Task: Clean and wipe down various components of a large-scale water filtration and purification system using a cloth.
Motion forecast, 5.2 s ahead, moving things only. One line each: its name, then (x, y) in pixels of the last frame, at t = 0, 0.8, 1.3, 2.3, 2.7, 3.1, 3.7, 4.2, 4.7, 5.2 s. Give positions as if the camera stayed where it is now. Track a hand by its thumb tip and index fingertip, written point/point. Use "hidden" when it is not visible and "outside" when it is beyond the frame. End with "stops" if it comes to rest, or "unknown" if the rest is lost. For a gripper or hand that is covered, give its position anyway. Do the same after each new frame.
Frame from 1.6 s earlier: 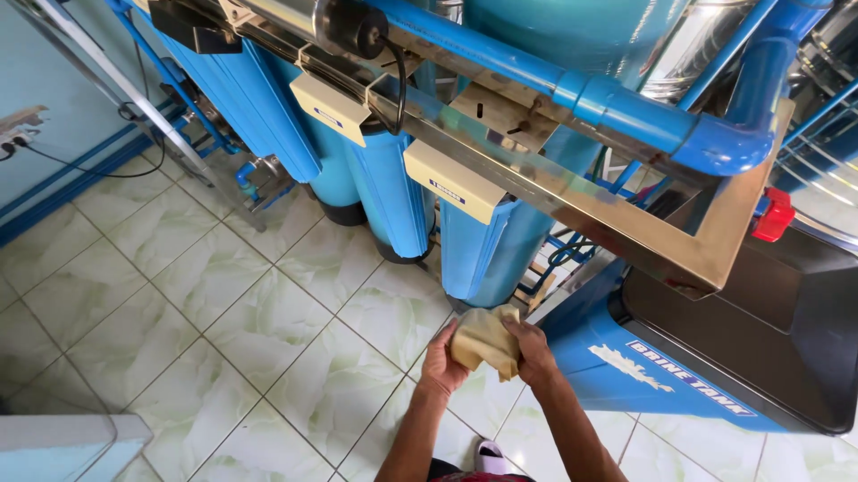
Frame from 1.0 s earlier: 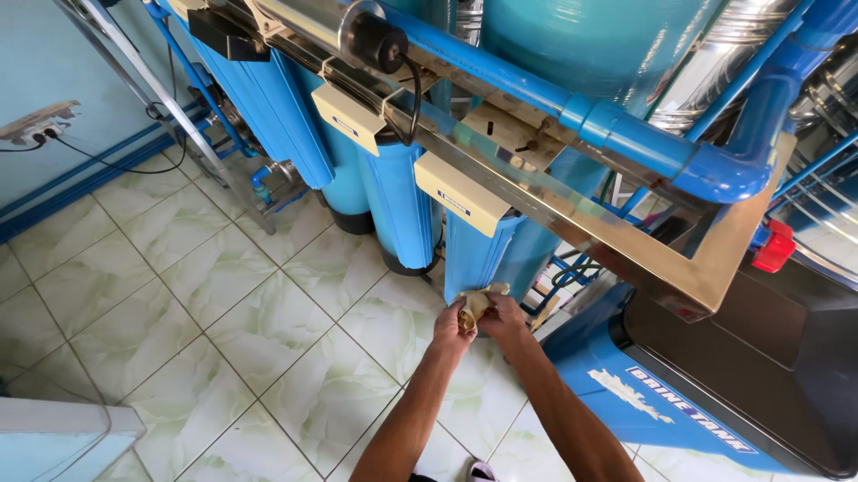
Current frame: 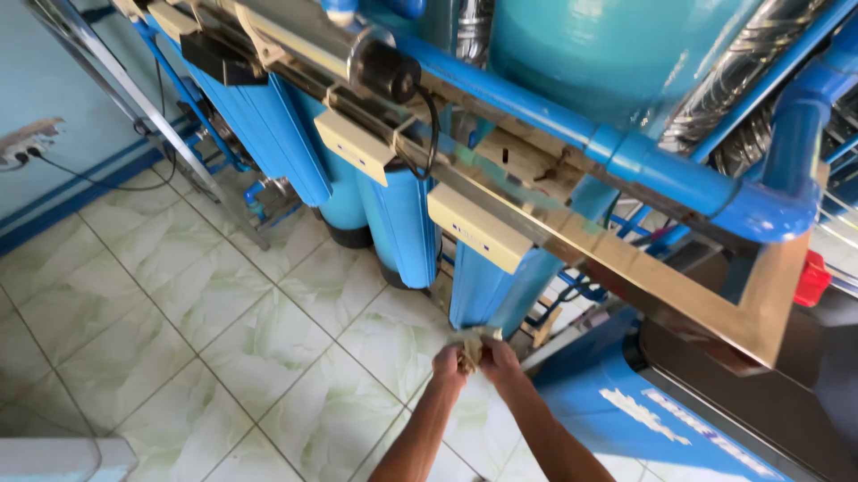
pale yellow cloth: (471, 349) (479, 303) (489, 303) (442, 297) (430, 218) (425, 262) (449, 211) (394, 256) (392, 193) (393, 270)
left hand: (463, 339)/(462, 343) (476, 308)/(470, 294) (461, 306)/(464, 295) (454, 284)/(455, 281) (429, 220)/(444, 199) (418, 265)/(430, 242) (451, 221)/(463, 202) (374, 261)/(387, 256) (380, 208)/(381, 198) (387, 286)/(392, 277)
right hand: (484, 334)/(477, 333) (501, 304)/(494, 298) (514, 309)/(509, 294) (473, 315)/(466, 308) (466, 263)/(465, 249) (442, 284)/(437, 274) (468, 252)/(460, 239) (406, 256)/(415, 243) (370, 192)/(382, 179) (390, 261)/(397, 252)

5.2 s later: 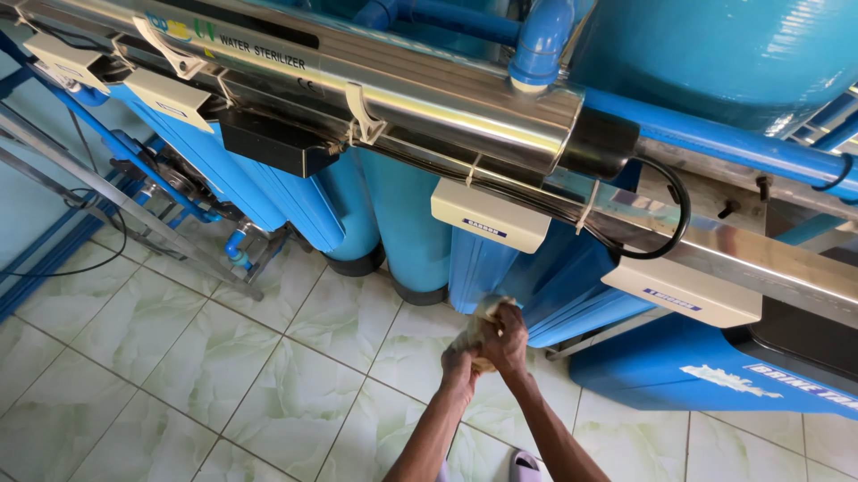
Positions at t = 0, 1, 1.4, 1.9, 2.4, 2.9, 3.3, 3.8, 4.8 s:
pale yellow cloth: (484, 329) (441, 337) (423, 279) (452, 248) (493, 285) (507, 347) (490, 382) (430, 265) (476, 274)
left hand: (478, 347)/(475, 333) (427, 334)/(427, 324) (430, 281)/(419, 267) (460, 234)/(466, 232) (502, 322)/(490, 288) (463, 348)/(472, 339) (454, 387)/(463, 376) (497, 280)/(486, 270) (525, 286)/(513, 274)
right hand: (484, 323)/(489, 311) (468, 325)/(463, 320) (451, 297)/(447, 290) (480, 335)/(473, 330) (504, 330)/(489, 328) (525, 348)/(503, 350) (563, 347)/(517, 356) (543, 339)/(498, 322) (586, 358)/(578, 350)

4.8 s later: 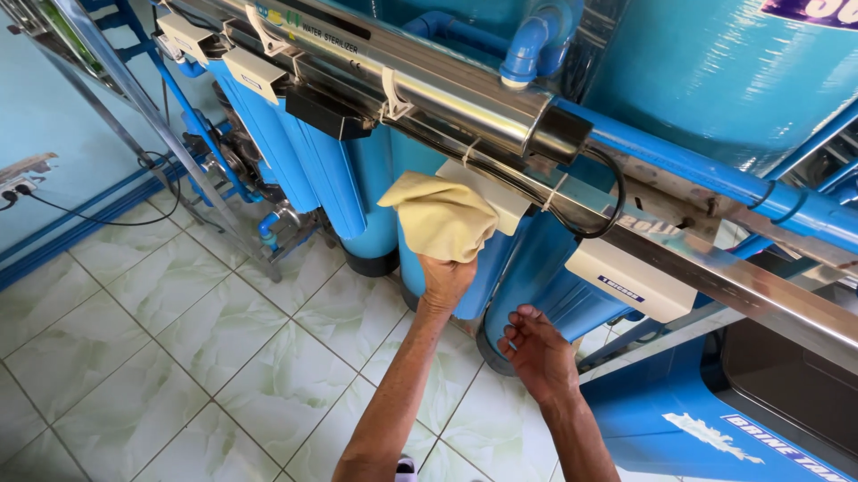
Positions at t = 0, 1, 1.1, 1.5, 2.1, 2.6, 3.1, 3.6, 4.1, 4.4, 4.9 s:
pale yellow cloth: (441, 216) (508, 397) (524, 387) (598, 395) outside outside outside outside outside outside outside
left hand: (479, 234)/(470, 220) (509, 328)/(508, 320) (511, 330)/(510, 311) (556, 391)/(554, 360) outside outside outside outside outside outside outside
right hand: (528, 320)/(523, 313) (532, 379)/(511, 373) (548, 400)/(518, 391) (682, 415)/(625, 361) outside outside outside outside outside outside outside

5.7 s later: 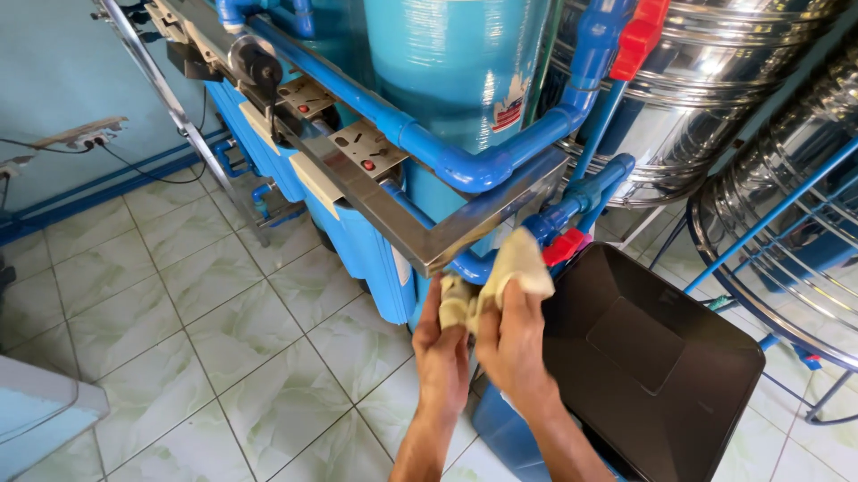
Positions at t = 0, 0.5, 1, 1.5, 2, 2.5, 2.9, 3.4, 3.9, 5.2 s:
pale yellow cloth: (501, 278) (522, 294) (557, 247) (544, 239) (543, 240) (564, 306) (611, 309) (533, 288) (531, 295) (638, 298)
left hand: (463, 324)/(443, 276) (473, 299)/(470, 259) (537, 294)/(517, 257) (532, 284)/(508, 245) (529, 280)/(505, 244) (515, 306)/(505, 274) (542, 320)/(539, 285) (487, 289)/(486, 263) (484, 291)/(488, 254) (552, 306)/(549, 280)
right hand: (499, 304)/(502, 276) (528, 315)/(516, 279) (563, 249)/(555, 224) (551, 250)/(538, 235) (549, 255)/(537, 247) (575, 331)/(570, 302) (681, 325)/(665, 282) (537, 296)/(542, 276) (535, 312)/(546, 280) (667, 308)/(684, 278)

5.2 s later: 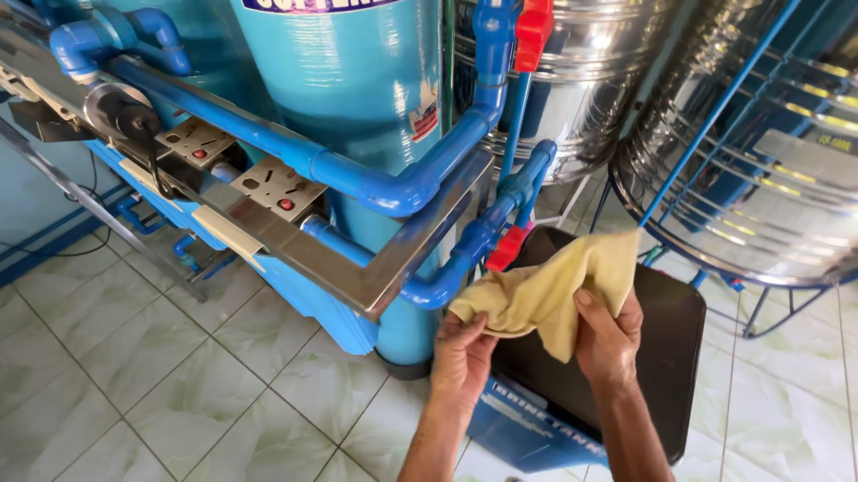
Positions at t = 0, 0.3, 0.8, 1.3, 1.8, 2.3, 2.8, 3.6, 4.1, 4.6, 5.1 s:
pale yellow cloth: (556, 291) (566, 231) (542, 226) (548, 229) (531, 202) (536, 219) (531, 202) (544, 211) (537, 203) (523, 199) (542, 208)
left hand: (482, 316)/(475, 290) (521, 278)/(508, 256) (516, 259)/(503, 243) (519, 262)/(504, 242) (521, 261)/(505, 237) (516, 264)/(500, 240) (510, 270)/(501, 251) (508, 270)/(499, 251) (544, 252)/(526, 240) (535, 246)/(517, 231) (530, 249)/(515, 239)
right hand: (583, 296)/(591, 263) (573, 221)/(566, 190) (556, 232)/(543, 211) (556, 230)/(547, 212) (552, 215)/(530, 202) (539, 226)/(526, 207) (545, 202)/(528, 192) (556, 216)/(545, 200) (552, 214)/(543, 192) (541, 217)/(527, 189) (557, 228)/(543, 207)

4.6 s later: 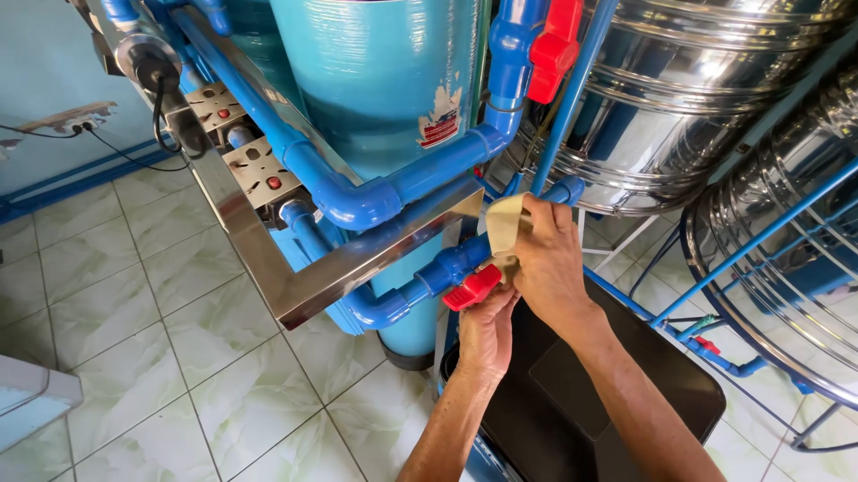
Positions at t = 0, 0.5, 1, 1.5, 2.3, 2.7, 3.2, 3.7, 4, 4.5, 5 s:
pale yellow cloth: (504, 234) (523, 250) (511, 246) (505, 240) (517, 241) (524, 242) (523, 258) (517, 265) (523, 265) (526, 239) (524, 244)
left hand: (506, 288)/(494, 266) (500, 291)/(490, 273) (496, 293)/(488, 271) (491, 287)/(486, 266) (499, 282)/(490, 262) (501, 284)/(485, 267) (497, 285)/(481, 261) (493, 283)/(480, 262) (493, 284)/(475, 261) (492, 282)/(480, 265) (494, 282)/(483, 265)
right hand: (515, 260)/(504, 226) (532, 276)/(517, 251) (504, 268)/(515, 258) (511, 270)/(508, 258) (521, 269)/(511, 230) (532, 258)/(518, 223) (513, 266)/(527, 240) (502, 275)/(513, 254) (509, 277)/(523, 253) (533, 255)/(524, 219) (509, 248)/(511, 224)

